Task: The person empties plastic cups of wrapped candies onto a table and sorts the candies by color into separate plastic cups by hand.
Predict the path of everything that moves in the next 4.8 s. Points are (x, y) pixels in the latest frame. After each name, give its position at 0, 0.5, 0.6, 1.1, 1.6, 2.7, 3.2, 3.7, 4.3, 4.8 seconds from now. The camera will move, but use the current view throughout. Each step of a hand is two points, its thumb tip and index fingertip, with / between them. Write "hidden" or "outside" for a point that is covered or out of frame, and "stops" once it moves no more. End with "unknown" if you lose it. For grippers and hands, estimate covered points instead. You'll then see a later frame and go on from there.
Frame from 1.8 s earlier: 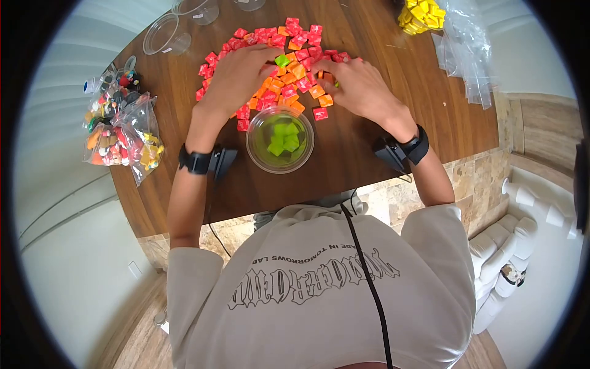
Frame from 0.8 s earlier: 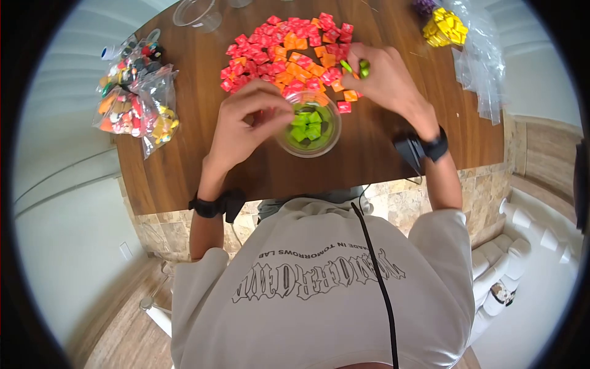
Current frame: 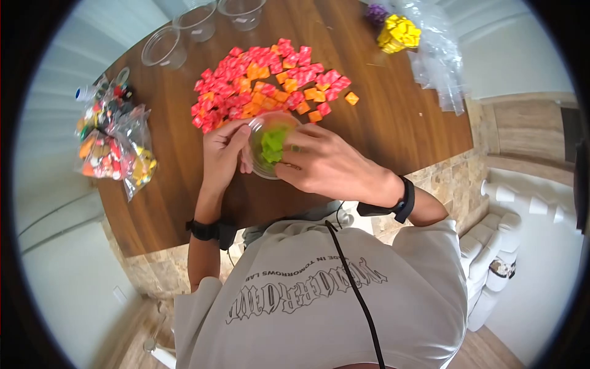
clear plastic cup of green candies: (275, 145) (323, 11) (323, 11) (332, 12) (332, 12) (332, 12) (332, 12) (332, 12) hidden hidden
clear plastic cup: (242, 11) (242, 11) (242, 11) (242, 11) (268, 146) (274, 163) stops
handful of red candies: hidden hidden hidden hidden hidden (184, 128) (165, 155) (205, 131) (253, 184) (270, 160)
handful of red candies: hidden hidden hidden hidden hidden hidden (232, 117) (238, 116) (267, 96) (292, 145)
left hand: (243, 125)/(257, 119) (221, 97)/(212, 77) (223, 98)/(213, 78) (219, 96)/(211, 76) (191, 100)/(187, 88) (179, 121)/(180, 113) (158, 139)/(163, 131) (214, 131)/(202, 117) (248, 182)/(242, 169) (258, 143)/(265, 137)
right hand: (296, 172)/(294, 163) (328, 9)/(328, 6) (330, 1)/outside (275, 28)/(275, 21) (304, 149)/(297, 144) (299, 103)/(298, 112) (243, 136)/(233, 122) (247, 130)/(241, 118) (261, 108)/(260, 108) (302, 115)/(287, 137)

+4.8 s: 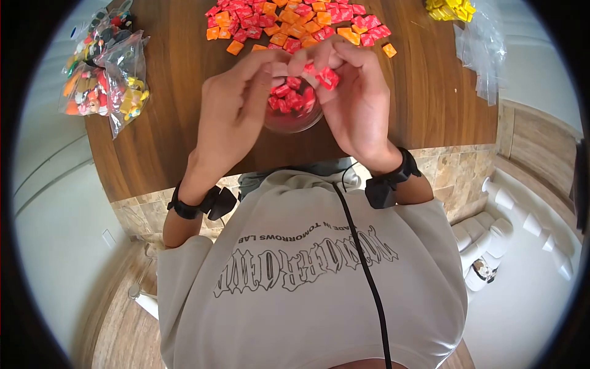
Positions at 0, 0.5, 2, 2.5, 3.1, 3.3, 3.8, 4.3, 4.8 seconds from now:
handful of red candies: hidden hidden hidden (245, 35) (216, 40) (219, 38) (227, 34) (235, 31) (284, 99)
handful of red candies: hidden hidden hidden hidden (337, 38) (286, 48) (283, 66) (279, 92) hidden
left hand: (277, 70)/(287, 64) (236, 45)/(240, 32) (237, 38)/(237, 30) (247, 40)/(242, 31) (220, 25)/(231, 15) (230, 19)/(235, 11) (262, 28)/(250, 14) (242, 31)/(233, 27) (279, 110)/(278, 90)
right hand: (345, 43)/(320, 66) (338, 30)/(320, 31) (296, 61)/(298, 43) (303, 61)/(311, 49) (321, 20)/(316, 32) (287, 50)/(286, 44) (283, 60)/(281, 47) (301, 100)/(301, 90) (303, 67)/(297, 62)

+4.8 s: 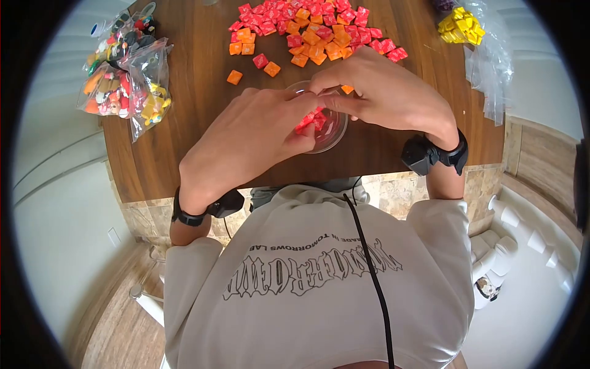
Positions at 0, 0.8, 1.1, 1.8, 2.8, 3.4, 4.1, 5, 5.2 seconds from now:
handful of red candies: hidden (270, 16) (270, 16) (272, 11) (206, 17) (300, 96) hidden hidden hidden
handful of red candies: hidden (328, 32) (331, 26) (338, 15) (298, 8) (356, 69) (326, 105) hidden hidden
handful of red candies: hidden hidden hidden hidden hidden hidden (231, 48) (241, 37) (241, 35)
left hand: (302, 132)/(302, 113) (259, 60)/(266, 45) (264, 70)/(266, 54) (281, 23)/outside (202, 1)/(210, 9) (325, 91)/(316, 94) (303, 81)/(310, 74) (245, 46)/(246, 25) (250, 43)/(246, 26)
right hand: (327, 93)/(321, 88) (335, 45)/(336, 37) (340, 71)/(336, 60) (336, 5)/(327, 8) (291, 14)/(299, 5) (354, 50)/(339, 45) (378, 66)/(339, 82) (281, 48)/(280, 45) (264, 81)/(269, 70)

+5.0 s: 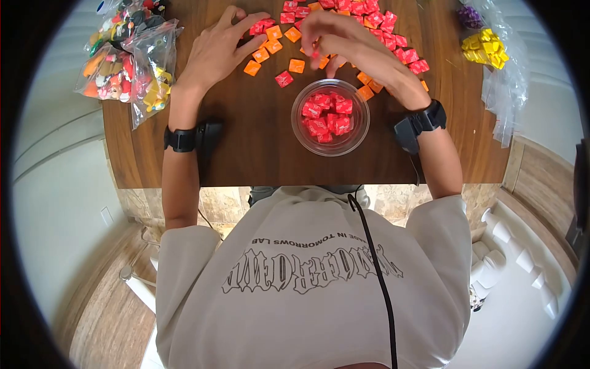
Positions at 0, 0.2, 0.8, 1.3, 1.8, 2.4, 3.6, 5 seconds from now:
handful of red candies: (260, 28) (260, 26) (257, 23) (264, 17) (213, 26) hidden outside outside
handful of red candies: (316, 53) (323, 47) (344, 30) (306, 20) (303, 24) (300, 28) hidden (388, 24)
left hand: (262, 37)/(265, 14) (268, 34)/(265, 15) (274, 27)/(284, 6) (276, 16)/(272, 4) (217, 0)/(222, 1) (210, 34)/(217, 27) (294, 10)/outside outside
right hand: (305, 46)/(303, 43) (282, 79)/(287, 68) (332, 19)/(325, 23) (301, 27)/(308, 16) (304, 6)/(305, 11) (293, 34)/(299, 23) outside (377, 0)/(370, 9)

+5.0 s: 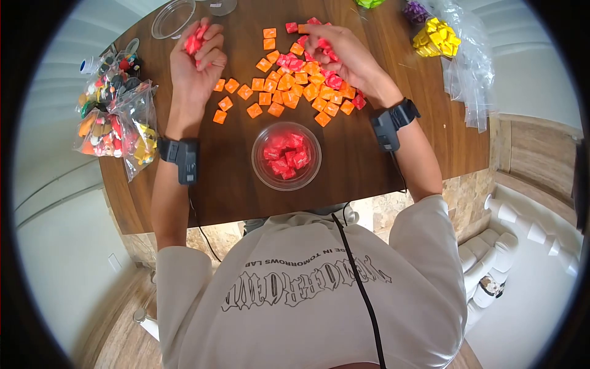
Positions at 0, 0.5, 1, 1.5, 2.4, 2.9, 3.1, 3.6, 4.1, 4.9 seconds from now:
handful of red candies: (195, 40) (276, 62) (261, 95) (271, 138) hidden hidden hidden hidden hidden hidden
handful of red candies: (326, 50) (297, 60) (326, 62) (299, 157) hidden hidden hidden hidden hidden hidden
handful of red candies: hidden hidden hidden hidden (369, 90) (366, 65) (366, 60) (362, 63) (358, 59) (351, 53)
left hand: (200, 25)/(206, 28) (275, 55)/(280, 49) (278, 94)/(271, 89) (269, 125)/(278, 140) (319, 162)/(328, 129) (321, 149)/(331, 126) (329, 157)/(336, 128) (297, 31)/(306, 19) (279, 5)/(292, 11) (289, 23)/(297, 30)
right hand: (311, 30)/(307, 40) (292, 66)/(299, 52) (300, 64)/(300, 58) (307, 139)/(309, 132) (365, 106)/(378, 84) (357, 84)/(367, 73) (357, 82)/(366, 72) (359, 73)/(367, 66) (393, 51)/(390, 56) (348, 59)/(356, 46)

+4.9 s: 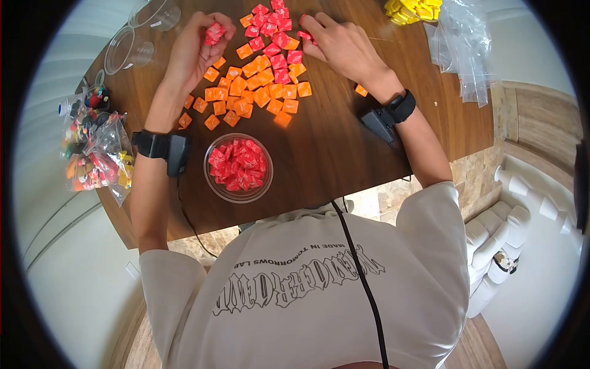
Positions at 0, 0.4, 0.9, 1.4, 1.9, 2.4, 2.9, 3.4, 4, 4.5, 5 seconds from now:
handful of red candies: (215, 34) (222, 29) (230, 23) (238, 18) (246, 18) (254, 18) (217, 7) (270, 19) (253, 23) (243, 20) (229, 15)
handful of red candies: (305, 37) (335, 21) (345, 12) (344, 23) outside (290, 14) (343, 10) (340, 39) (315, 22) (296, 29) (352, 19)
left hand: (224, 24)/(235, 27) (258, 49)/(249, 28) (254, 39)/(238, 19) (249, 26)/(237, 18) outside (264, 21)/(263, 1) outside (275, 25)/(278, 12) (263, 7)/(257, 10) (272, 1)/outside outside
right hand: (303, 44)/(310, 27) (325, 19)/(325, 18) (318, 6)/(317, 12) (329, 13)/(327, 13) (272, 7)/(288, 8) (277, 21)/(297, 6) outside (318, 41)/(327, 34) (302, 27)/(308, 15) (286, 31)/(301, 22) (353, 1)/(340, 3)

